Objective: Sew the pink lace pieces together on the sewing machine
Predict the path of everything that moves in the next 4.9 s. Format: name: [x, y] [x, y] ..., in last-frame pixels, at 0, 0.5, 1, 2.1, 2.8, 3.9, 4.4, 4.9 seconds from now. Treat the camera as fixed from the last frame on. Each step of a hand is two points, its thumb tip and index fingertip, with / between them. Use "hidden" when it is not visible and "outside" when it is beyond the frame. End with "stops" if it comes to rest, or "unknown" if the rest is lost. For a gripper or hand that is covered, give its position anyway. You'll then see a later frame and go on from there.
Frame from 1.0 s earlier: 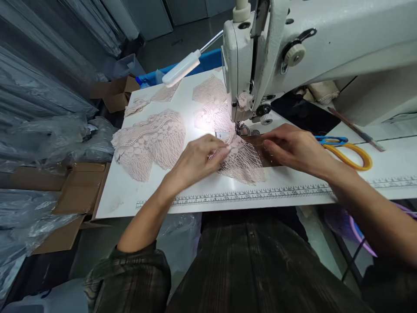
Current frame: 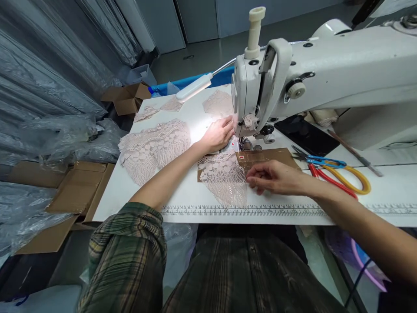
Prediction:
left hand: [234, 134]/[234, 132] [230, 200]/[230, 195] [221, 179]/[227, 183] [222, 188]/[231, 187] [224, 191]/[232, 190] [232, 181]/[233, 173] [234, 172]/[236, 161] [235, 161]/[240, 152]
right hand: [245, 182]/[250, 183] [245, 166]/[234, 162] [256, 158]/[246, 154] [246, 169]/[235, 160] [249, 169]/[236, 162] [249, 177]/[236, 174] [250, 178]/[236, 173] [250, 168]/[239, 163]

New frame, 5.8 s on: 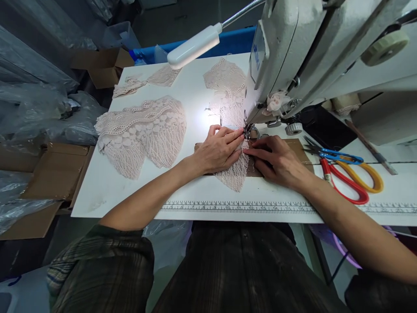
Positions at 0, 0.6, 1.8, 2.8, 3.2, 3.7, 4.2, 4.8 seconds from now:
pink lace piece: [233, 163] [232, 162] [235, 148] [236, 149] [236, 145] [233, 140] [232, 140] [229, 139]
left hand: [240, 152]/[245, 143] [240, 149]/[245, 139] [238, 139]/[240, 130] [242, 160]/[235, 159] [237, 154]/[240, 155] [241, 163]/[241, 163] [241, 165]/[243, 165] [243, 163]/[240, 163]
right hand: [256, 161]/[243, 155] [255, 160]/[243, 152] [256, 158]/[243, 149] [248, 170]/[246, 160] [256, 168]/[244, 161] [256, 175]/[240, 171] [263, 151]/[249, 148] [260, 158]/[245, 155]

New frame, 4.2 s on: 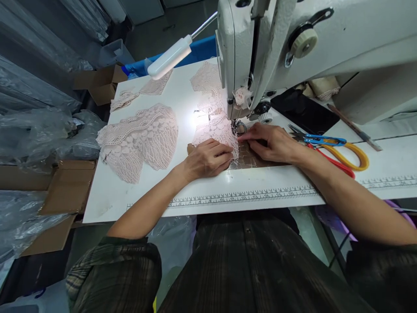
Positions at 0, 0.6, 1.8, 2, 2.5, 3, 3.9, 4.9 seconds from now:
pink lace piece: [219, 137] [217, 137] [216, 131] [216, 130] [215, 130] [214, 127] [213, 124] [215, 120]
left hand: [230, 160]/[232, 159] [232, 157]/[230, 158] [231, 150]/[232, 149] [231, 151]/[230, 152] [232, 155]/[232, 155] [232, 154]/[231, 155] [229, 152]/[232, 144] [229, 152]/[232, 139]

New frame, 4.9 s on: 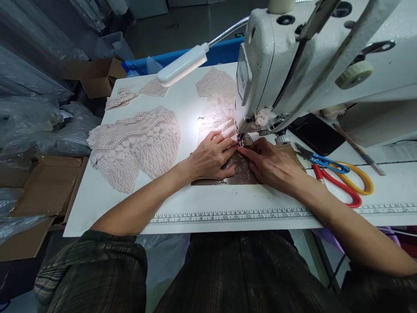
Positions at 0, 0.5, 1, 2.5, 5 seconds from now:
pink lace piece: [222, 130] [221, 127] [220, 127] [222, 126] [208, 145]
pink lace piece: [218, 105] [218, 105] [218, 105] [218, 105] [207, 108]
left hand: [235, 165]/[238, 151] [235, 165]/[239, 148] [233, 161]/[238, 146] [234, 161]/[239, 146] [195, 133]/[201, 118]
right hand: [249, 160]/[239, 152] [253, 161]/[243, 154] [254, 154]/[249, 154] [256, 151]/[260, 157] unknown

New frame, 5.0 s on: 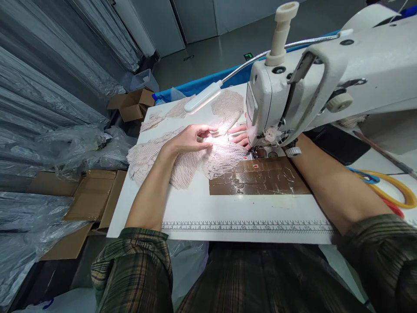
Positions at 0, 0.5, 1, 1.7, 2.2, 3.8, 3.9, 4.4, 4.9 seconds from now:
pink lace piece: [225, 156] [224, 157] [228, 162] [227, 160] [224, 164] [220, 166] [221, 165] [225, 160] [225, 160]
pink lace piece: [223, 126] [219, 125] [213, 126] stops
left hand: [213, 147]/[218, 134] [212, 146]/[218, 135] [237, 155]/[242, 147] [232, 141]/[237, 142] [209, 151]/[204, 154] [202, 160]/[196, 170] [202, 159]/[196, 169] [215, 145]/[200, 150] [215, 147]/[204, 145]

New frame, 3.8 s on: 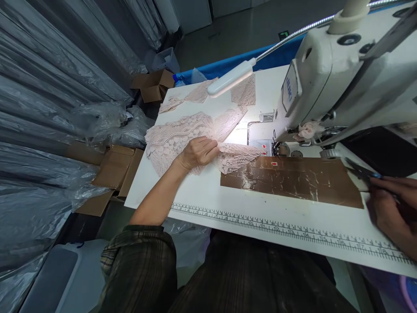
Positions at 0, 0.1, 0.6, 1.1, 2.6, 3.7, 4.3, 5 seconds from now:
pink lace piece: [235, 157] [235, 156] [241, 153] [240, 152] [242, 151] [239, 158] [239, 153] [240, 153]
left hand: [216, 148]/[208, 158] [216, 148]/[209, 157] [233, 135]/[216, 138] [232, 137]/[221, 133] [250, 142]/[249, 141] [252, 156]/[254, 141] [234, 146]/[238, 132] [233, 144]/[237, 130]

